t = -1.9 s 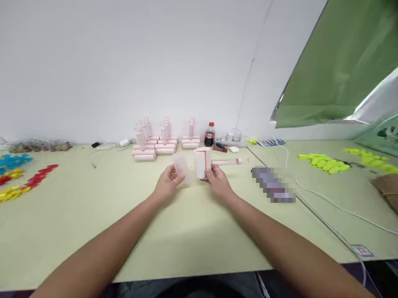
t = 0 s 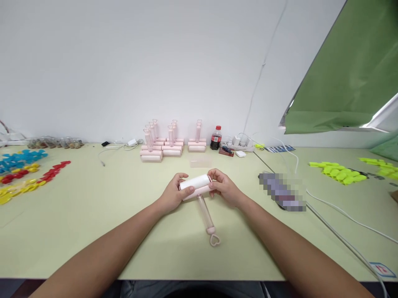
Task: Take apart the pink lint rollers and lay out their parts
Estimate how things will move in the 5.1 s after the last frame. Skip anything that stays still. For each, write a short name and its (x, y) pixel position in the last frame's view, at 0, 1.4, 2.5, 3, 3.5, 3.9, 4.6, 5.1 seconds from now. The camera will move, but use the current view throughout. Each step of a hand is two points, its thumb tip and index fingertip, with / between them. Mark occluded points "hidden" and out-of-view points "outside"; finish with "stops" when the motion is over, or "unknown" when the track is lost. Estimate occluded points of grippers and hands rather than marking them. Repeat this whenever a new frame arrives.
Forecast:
white adhesive roll: (195, 182) (198, 179) (202, 175) (201, 177) (201, 176) (202, 176) (203, 173) (201, 176)
pink heart-tipped roller handle: (208, 220) (192, 218) (195, 222) (186, 222) (185, 221) (185, 221) (183, 217) (183, 217)
left hand: (264, 187)/(258, 177) (260, 176)/(257, 177) (265, 182)/(258, 175) (264, 183)/(258, 178) (263, 182)/(257, 180) (263, 183)/(255, 177) (258, 175)/(257, 174) (257, 177)/(255, 174)
right hand: (277, 185)/(278, 178) (274, 182)/(281, 180) (278, 172)/(280, 170) (279, 174)/(282, 173) (278, 175)/(282, 175) (277, 176)/(283, 174) (282, 170)/(283, 172) (279, 176)/(281, 172)

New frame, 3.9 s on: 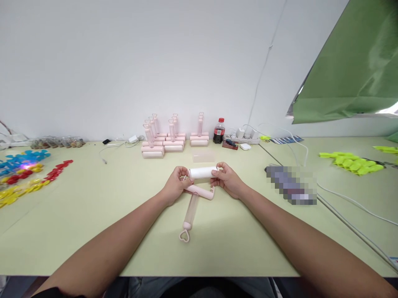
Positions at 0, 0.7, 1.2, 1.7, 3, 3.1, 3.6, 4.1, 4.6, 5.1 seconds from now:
white adhesive roll: (203, 173) (205, 170) (203, 173) (202, 175) (220, 152) stops
pink heart-tipped roller handle: (189, 219) (188, 214) (187, 214) (184, 216) (185, 221) (189, 221) (190, 226) (190, 227) (190, 228) (187, 223)
round pink end cap: (217, 171) (218, 168) (219, 169) (217, 174) (213, 176) (213, 176) (208, 173) (203, 170) hidden hidden
left hand: (267, 178)/(258, 173) (261, 171)/(260, 169) (260, 172)/(258, 169) (263, 176)/(259, 167) (256, 181)/(257, 170) (255, 182)/(257, 174) (259, 186)/(266, 176) (260, 186)/(265, 178) stops
right hand: (281, 171)/(287, 168) (285, 164)/(287, 167) (283, 171)/(285, 166) (283, 173)/(282, 174) (298, 145)/(296, 151) (291, 158)/(289, 159) (280, 181)/(265, 178) (276, 169)/(269, 163) (273, 168)/(267, 160) (268, 179)/(265, 173)

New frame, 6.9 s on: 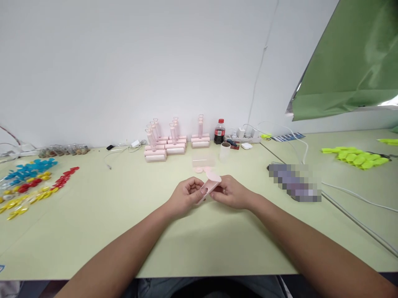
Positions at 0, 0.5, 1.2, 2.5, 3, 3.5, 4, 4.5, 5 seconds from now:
pink lint roller frame: (208, 187) (208, 190) (203, 183) (205, 166) (205, 164) stops
left hand: (278, 190)/(276, 189) (278, 192)/(273, 192) (274, 183)/(268, 185) (267, 168)/(268, 165) (268, 167)/(270, 168) (266, 176)/(261, 181) (268, 180)/(265, 181) (267, 169)/(266, 170) (263, 169)/(263, 171)
right hand: (283, 195)/(279, 198) (282, 195)/(281, 198) (280, 186)/(280, 184) (273, 190)/(267, 179) (272, 190)/(268, 181) (276, 187)/(271, 183) stops

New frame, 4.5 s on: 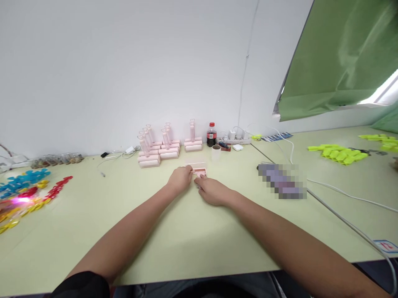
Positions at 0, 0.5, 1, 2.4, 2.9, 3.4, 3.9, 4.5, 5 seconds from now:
pink lint roller frame: (197, 170) (197, 170) (197, 172) (193, 177) stops
pink heart-tipped roller handle: hidden hidden hidden (226, 165) (219, 166) (214, 167) (213, 163) stops
left hand: (260, 172)/(260, 173) (257, 172)/(257, 174) (259, 173)/(262, 174) (269, 184)/(270, 196) (271, 186)/(272, 198) (274, 188)/(271, 199) (270, 186)/(261, 196) (256, 179)/(253, 172) (261, 183)/(258, 171)
right hand: (271, 191)/(266, 188) (271, 190)/(267, 188) (267, 183)/(261, 174) (291, 160)/(294, 162) (286, 158)/(287, 161) (280, 164)/(283, 165) (274, 184)/(266, 180) (292, 166)/(291, 163) (288, 169)/(288, 166)

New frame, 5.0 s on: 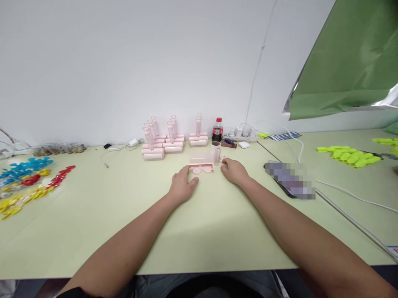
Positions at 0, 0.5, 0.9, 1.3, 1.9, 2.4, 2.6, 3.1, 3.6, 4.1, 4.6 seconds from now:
pink lint roller frame with handle: (198, 138) (198, 138) (198, 138) (198, 138) (212, 130) (200, 153) (177, 172) (123, 165) (128, 169) (138, 171) (185, 180)
clear lint roller cover: (198, 143) (198, 143) (198, 143) (198, 143) (211, 135) (209, 158) (190, 175) (160, 151) (163, 156) (165, 162) (168, 167)
white adhesive roll: hidden hidden hidden hidden hidden (203, 158) (188, 175) (142, 163) (152, 167) (166, 171) (205, 181)
left hand: (265, 178)/(262, 166) (268, 180)/(265, 165) (266, 171)/(265, 158) (268, 128)/(264, 120) (271, 134)/(269, 133) (254, 147)/(250, 155) (252, 167)/(251, 175) (215, 151)/(217, 159) (220, 152)/(223, 160) (231, 158)/(233, 166) (276, 187)/(265, 195)
right hand: (293, 166)/(292, 163) (292, 168)/(289, 165) (292, 169)/(288, 166) (292, 167)/(289, 166) (291, 164)/(289, 163) (273, 172)/(274, 162) (265, 183)/(264, 170) (254, 148)/(253, 138) (251, 161)/(249, 157) (255, 156)/(250, 155) (271, 182)/(271, 172)

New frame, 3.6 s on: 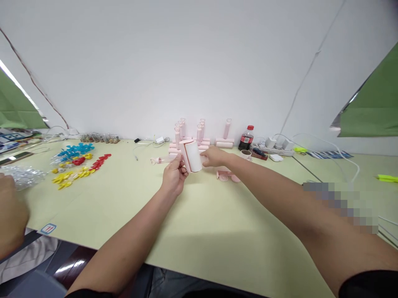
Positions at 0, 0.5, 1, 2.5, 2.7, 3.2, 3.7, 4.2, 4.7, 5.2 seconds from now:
pink lint roller frame with handle: (185, 156) (194, 159) (233, 173) (246, 167) (244, 168) (234, 197) (247, 200) stops
clear lint roller cover: (209, 148) (211, 153) (214, 159) stops
white adhesive roll: (194, 156) (202, 161) (235, 177) (236, 174) (234, 175) (242, 165) (240, 166) (233, 182) (233, 182) (246, 169)
round pink end cap: hidden hidden hidden (234, 166) (232, 168) (242, 157) (236, 158) (223, 177) (221, 177) hidden
left hand: (251, 151)/(251, 159) (262, 159)/(260, 166) (306, 195)/(292, 202) (300, 183)/(301, 177) (294, 183)/(300, 179) (285, 184)/(294, 183) (292, 173)/(296, 171) (296, 193)/(293, 183) (296, 193)/(288, 181) (306, 195)/(299, 186)
right hand: (274, 165)/(272, 160) (281, 160)/(274, 158) (297, 189)/(297, 179) (300, 190)/(301, 181) (297, 191)/(298, 181) (306, 180)/(310, 176) (306, 182)/(307, 170) (298, 197)/(292, 185) (299, 199)/(294, 188) (320, 169)/(311, 179)

